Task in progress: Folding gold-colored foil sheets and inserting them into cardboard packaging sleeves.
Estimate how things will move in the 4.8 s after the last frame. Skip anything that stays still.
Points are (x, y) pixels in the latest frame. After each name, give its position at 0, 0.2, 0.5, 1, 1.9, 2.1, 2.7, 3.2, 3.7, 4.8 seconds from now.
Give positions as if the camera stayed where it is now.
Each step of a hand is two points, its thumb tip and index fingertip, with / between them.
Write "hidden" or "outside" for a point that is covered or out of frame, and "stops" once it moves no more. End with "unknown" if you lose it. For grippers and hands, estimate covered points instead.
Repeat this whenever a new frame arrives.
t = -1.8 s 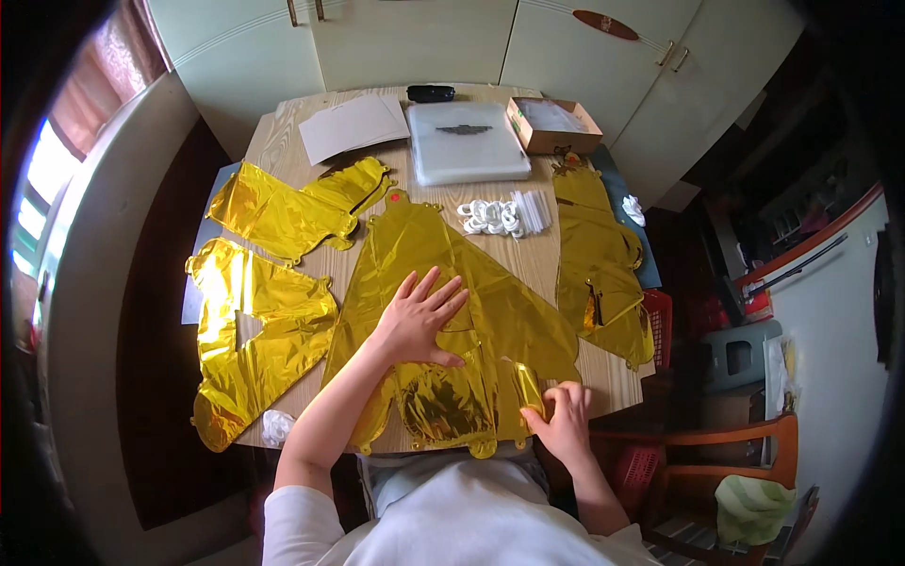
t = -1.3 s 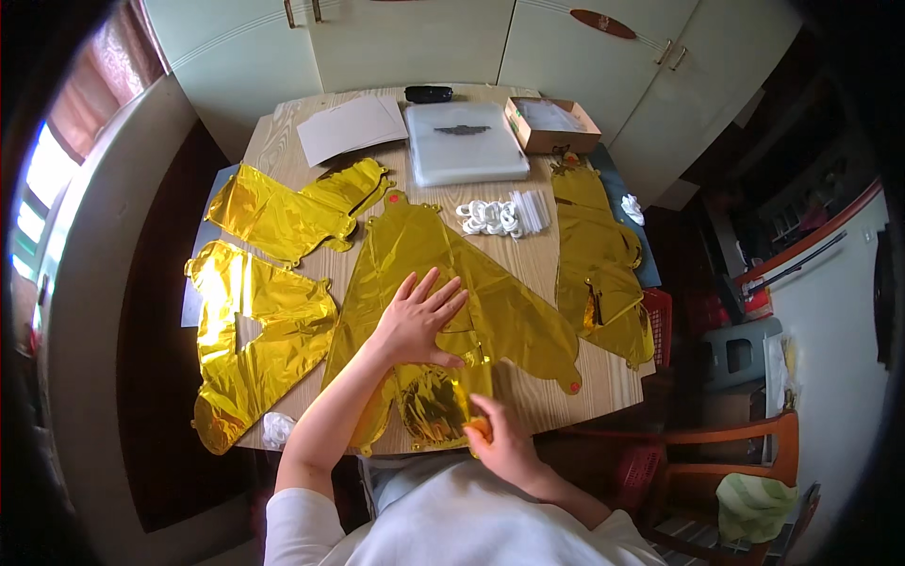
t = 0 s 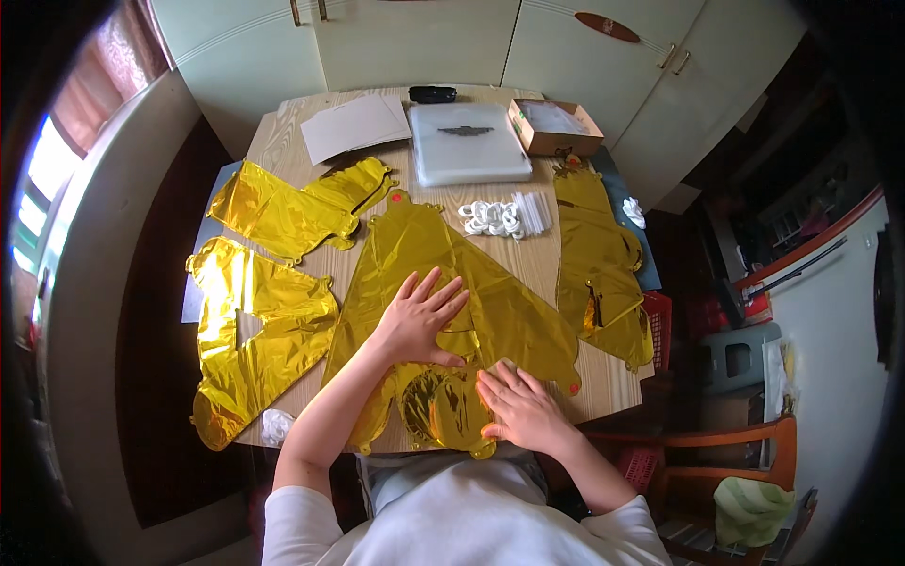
gold foil balloon sheet: (444, 325) (445, 326) (443, 327) (442, 328) (435, 325) (437, 330) (435, 330) (426, 330) stops
right hand: (484, 431)/(482, 383) (486, 434)/(473, 374) (486, 436)/(467, 373) (484, 441)/(476, 373) (503, 397)/(506, 349) (506, 407)/(509, 361) (549, 370)/(567, 367) (487, 401)/(498, 375) (425, 410)/(424, 389) (480, 385)/(478, 358)

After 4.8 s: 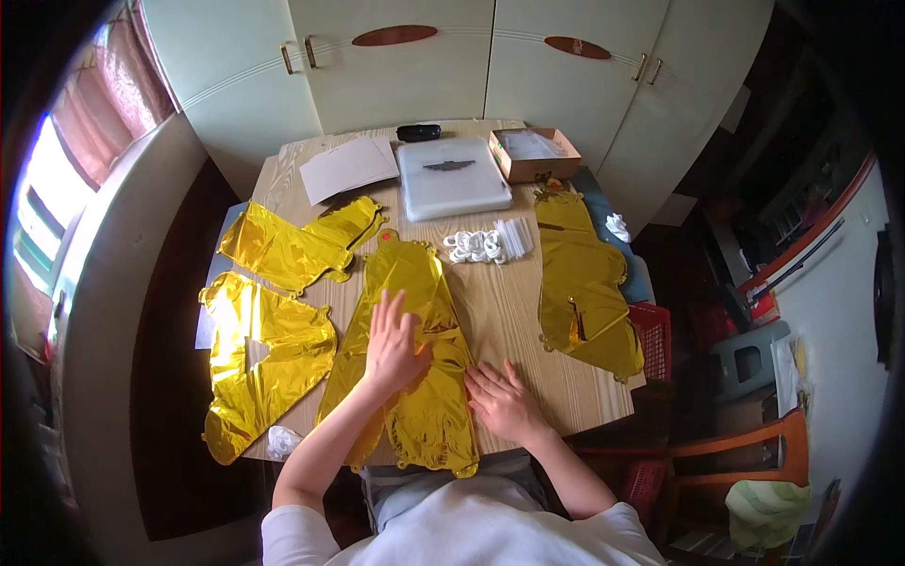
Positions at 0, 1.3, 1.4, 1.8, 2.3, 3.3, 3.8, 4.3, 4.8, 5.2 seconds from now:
left hand: (431, 347)/(422, 320) (467, 353)/(456, 298) (467, 349)/(455, 294) (466, 347)/(453, 287) unknown
right hand: (471, 403)/(468, 378) (450, 430)/(448, 404) (451, 429)/(448, 403) (451, 427)/(445, 403) (451, 427)/(444, 404) (474, 392)/(464, 371) (492, 398)/(477, 386) (495, 405)/(483, 395) (494, 405)/(482, 395) (471, 363)/(458, 345)

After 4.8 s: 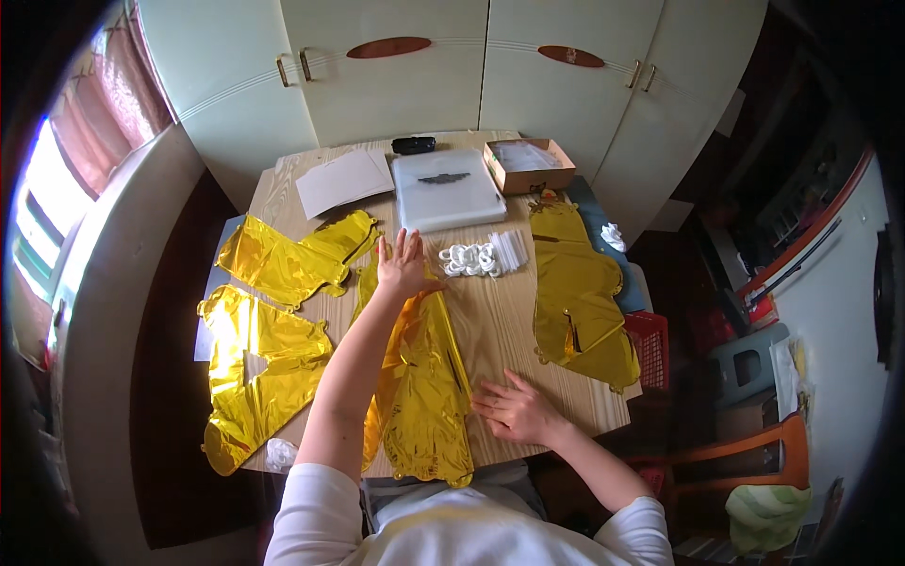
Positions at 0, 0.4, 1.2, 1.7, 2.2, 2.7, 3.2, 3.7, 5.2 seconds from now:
right hand: (489, 416)/(478, 407) (467, 375)/(453, 357) (481, 391)/(469, 370) (456, 371)/(459, 334) (455, 369)/(462, 331) (453, 368)/(464, 326) (439, 362)/(451, 318) (437, 361)/(449, 316) unknown

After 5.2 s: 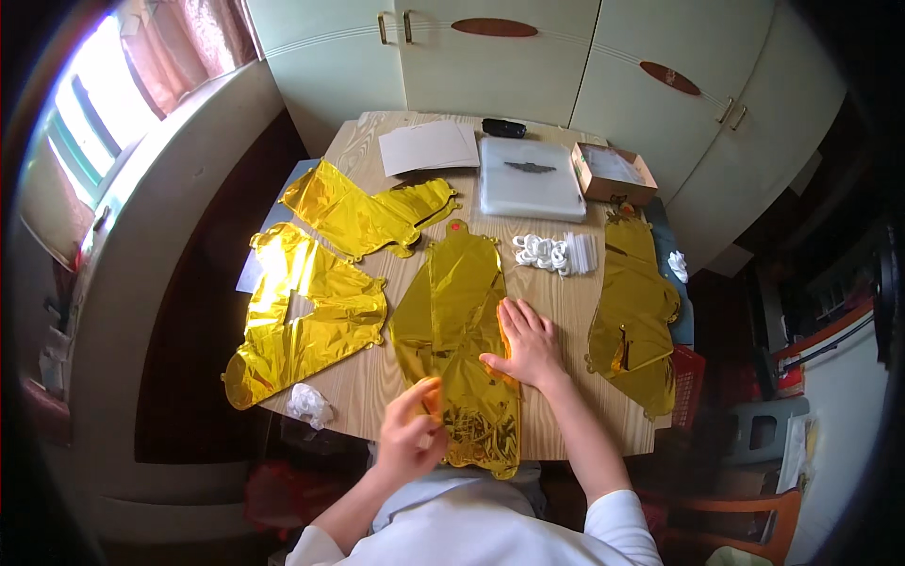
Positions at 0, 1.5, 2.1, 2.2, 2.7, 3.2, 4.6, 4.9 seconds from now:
left hand: (438, 432)/(432, 425) (459, 448)/(455, 444) (453, 382)/(454, 351) (446, 365)/(447, 326) (454, 367)/(456, 319) (451, 357)/(445, 299) (446, 358)/(440, 282) (448, 346)/(432, 272)

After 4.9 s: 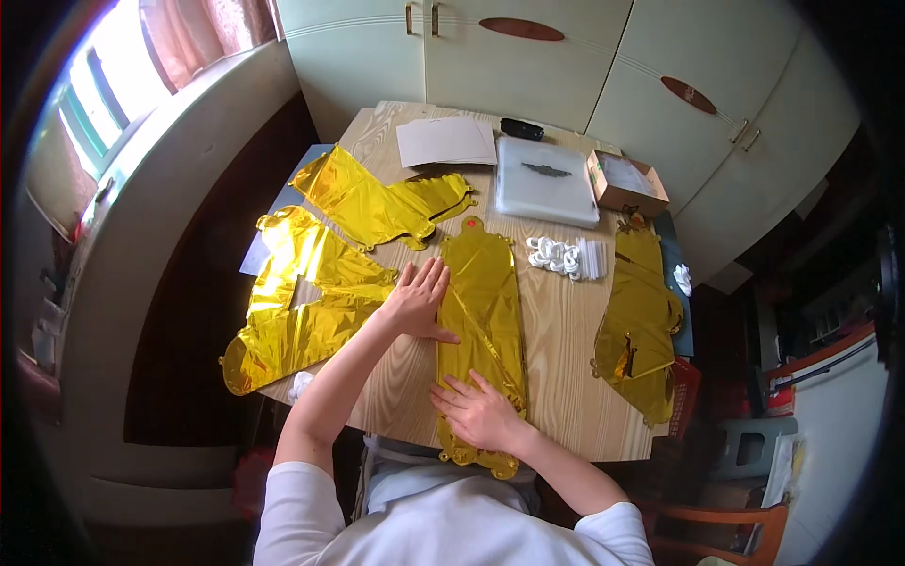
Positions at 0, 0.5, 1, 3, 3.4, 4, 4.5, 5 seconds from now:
left hand: (456, 342)/(444, 266) (470, 346)/(453, 289) (470, 365)/(458, 298) (447, 377)/(455, 298) (444, 346)/(448, 269) (443, 346)/(440, 276) (441, 345)/(440, 265) unknown
right hand: (451, 421)/(435, 396) (450, 422)/(436, 395) (506, 365)/(499, 342) (486, 387)/(498, 343) (486, 392)/(484, 358) (485, 393)/(482, 361) (485, 397)/(483, 362) (441, 399)/(434, 370)

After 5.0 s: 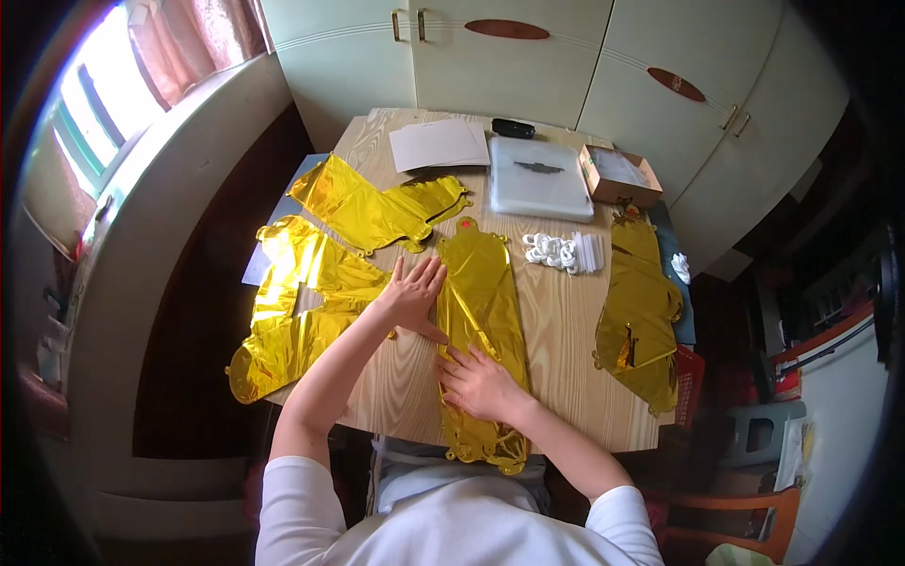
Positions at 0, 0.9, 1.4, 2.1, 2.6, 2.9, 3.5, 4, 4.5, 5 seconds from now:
pale cardboard sheet: (440, 144) (440, 144) (440, 144) (440, 144) (440, 144) (440, 144) (440, 144) (440, 143) (447, 139) (476, 312)
right hand: (445, 397)/(437, 369) (442, 431)/(433, 399) (444, 446)/(434, 406) (509, 469)/(508, 462) (516, 467)/(514, 463) (516, 467)/(515, 462) (538, 452)/(547, 422) (556, 422)/(559, 407) (569, 411)/(570, 397) (550, 349)/(551, 329)

